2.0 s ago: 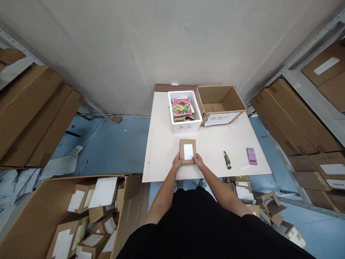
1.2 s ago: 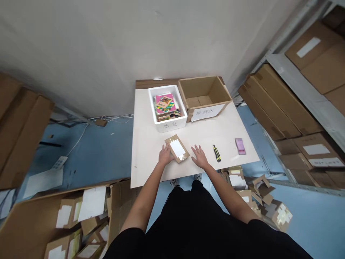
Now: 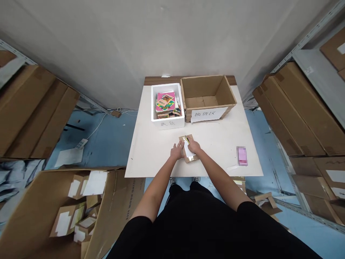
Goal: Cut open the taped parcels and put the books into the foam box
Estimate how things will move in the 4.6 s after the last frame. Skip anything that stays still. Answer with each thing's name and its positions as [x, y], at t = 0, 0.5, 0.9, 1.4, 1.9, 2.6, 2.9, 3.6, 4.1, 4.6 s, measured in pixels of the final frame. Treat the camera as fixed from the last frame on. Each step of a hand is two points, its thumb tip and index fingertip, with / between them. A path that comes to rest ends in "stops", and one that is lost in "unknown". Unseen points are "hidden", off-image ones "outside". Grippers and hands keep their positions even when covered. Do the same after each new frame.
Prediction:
black and yellow utility knife: [188, 142] [191, 147] [197, 160] [205, 153] [198, 142] [202, 157] [204, 163] [200, 142] [202, 159] [204, 159]
left hand: [185, 157]/[185, 141] [186, 158]/[186, 142] [186, 158]/[186, 142] [189, 157]/[185, 142] [187, 160]/[183, 150] [189, 157]/[189, 149] [189, 157]/[189, 149] [184, 157]/[180, 151] [184, 163]/[191, 150] [189, 157]/[188, 149]
right hand: [189, 145]/[188, 136] [190, 151]/[189, 141] [193, 162]/[193, 155] [200, 155]/[207, 149] [193, 150]/[198, 138] [200, 153]/[199, 149] [201, 159]/[199, 154] [192, 143]/[202, 138] [194, 157]/[204, 151] unknown

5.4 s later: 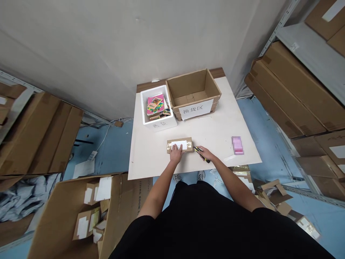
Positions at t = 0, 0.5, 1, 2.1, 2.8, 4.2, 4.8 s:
small brown cardboard parcel: [180, 145] [177, 149] [177, 150] [177, 150] [175, 151] [167, 152] [167, 152]
black and yellow utility knife: [202, 154] [190, 140] [189, 140] [184, 144] hidden [206, 152] [206, 152]
left hand: [183, 151]/[181, 145] [177, 150]/[170, 145] [174, 148]/[171, 150] [169, 153]/[167, 143] [168, 153]/[166, 144] [161, 155]/[165, 152] [168, 169]/[167, 164]
right hand: [197, 151]/[196, 146] [182, 145]/[192, 137] [181, 143]/[191, 136] [180, 150]/[187, 140] unknown

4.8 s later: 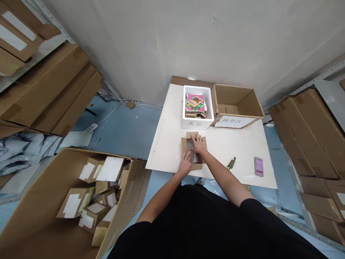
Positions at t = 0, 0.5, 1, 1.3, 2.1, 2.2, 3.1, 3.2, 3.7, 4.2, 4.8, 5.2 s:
small brown cardboard parcel: [192, 150] [179, 145] [177, 145] [177, 145] [171, 145] stops
small peach-colored book: hidden [178, 150] [177, 145] [177, 146] [199, 149] [200, 151] [200, 147] [199, 147] [207, 147] [219, 133] [219, 126] [221, 120]
clear plastic wrap: [191, 149] [179, 148] [177, 143] [177, 144] [201, 147] [202, 149] [221, 144] [223, 148] stops
left hand: [193, 168]/[191, 162] [175, 159]/[177, 156] [173, 159]/[175, 157] [173, 159]/[175, 158] [164, 158]/[165, 158] [162, 159]/[165, 157] [199, 149]/[196, 147] [198, 149]/[196, 147] [205, 150]/[204, 147] [215, 136]/[211, 128] [221, 134]/[216, 123] [232, 134]/[226, 123]
right hand: [193, 149]/[192, 136] [179, 147]/[176, 140] [175, 155]/[172, 143] [176, 153]/[174, 143] [207, 145]/[203, 145] [207, 146]/[203, 143] [218, 158]/[222, 150] [209, 158]/[207, 148] [211, 151]/[214, 145] [229, 139]/[227, 132] [233, 136]/[231, 125] [234, 139]/[231, 126]

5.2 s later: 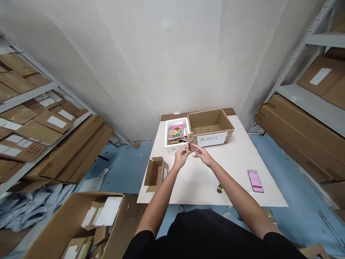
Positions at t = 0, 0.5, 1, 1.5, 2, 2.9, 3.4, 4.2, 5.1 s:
small brown cardboard parcel: [156, 174] [156, 174] [156, 174] [156, 174] [156, 174] [159, 176] [165, 175] [237, 174] outside
small peach-colored book: [190, 141] [183, 143] [173, 135] [173, 132] stops
clear plastic wrap: [206, 166] [206, 166] [206, 166] [206, 166] [198, 170] [152, 174] [161, 176] [237, 177] hidden
left hand: [192, 152]/[189, 143] [177, 150]/[175, 141] [168, 137]/[165, 131] [185, 167]/[185, 165] [199, 181]/[199, 174] [155, 193]/[155, 184] [157, 189]/[159, 188] [226, 190]/[229, 188] [323, 238]/[334, 230]
right hand: [194, 155]/[191, 144] [186, 147]/[186, 139] [181, 132]/[186, 127] [206, 170]/[207, 163] [199, 176]/[199, 170] [157, 183]/[157, 180] [168, 197]/[167, 186] [242, 202]/[239, 197] [318, 257]/[327, 251]

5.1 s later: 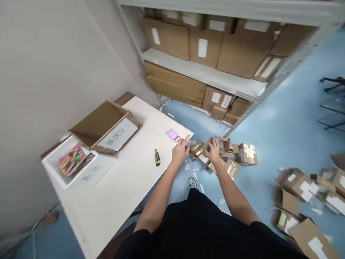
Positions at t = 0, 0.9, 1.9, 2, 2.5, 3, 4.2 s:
cardboard parcel with yellow tape and white labels: outside outside outside outside outside outside [124, 183]
right hand: [206, 150]/[208, 143] outside outside outside outside outside [134, 185]/[133, 184]

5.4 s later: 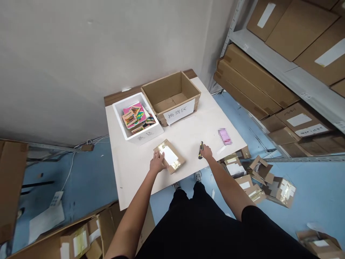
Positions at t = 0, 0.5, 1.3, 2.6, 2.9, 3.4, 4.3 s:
black and yellow utility knife: [201, 150] [193, 145] [166, 152] [189, 158] [185, 144] [190, 151] [197, 158]
left hand: [168, 167]/[163, 152] [169, 167]/[165, 153] [173, 168]/[168, 152] [174, 165]/[165, 152] [178, 165]/[167, 159] [177, 162]/[171, 152] [177, 161]/[172, 153]
right hand: [201, 149]/[203, 145] [192, 146]/[193, 141] [168, 152]/[166, 145] [187, 162]/[189, 152] [181, 153]/[185, 139] [188, 148]/[186, 143] [192, 159]/[190, 155]

